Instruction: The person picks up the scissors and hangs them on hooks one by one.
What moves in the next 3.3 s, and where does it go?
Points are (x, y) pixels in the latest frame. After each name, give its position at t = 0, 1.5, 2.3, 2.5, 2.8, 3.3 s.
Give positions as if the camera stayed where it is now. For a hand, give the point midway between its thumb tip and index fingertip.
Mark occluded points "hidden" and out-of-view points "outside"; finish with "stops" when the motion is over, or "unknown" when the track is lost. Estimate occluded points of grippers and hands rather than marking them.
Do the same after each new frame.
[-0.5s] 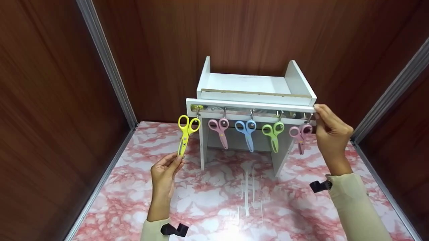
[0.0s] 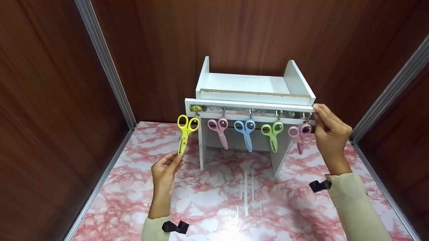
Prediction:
yellow scissors: (186, 133) (189, 130) (191, 131) (192, 132) (198, 129) (198, 129)
left hand: (183, 151) (189, 146) (192, 146) (193, 148) (194, 149) unknown

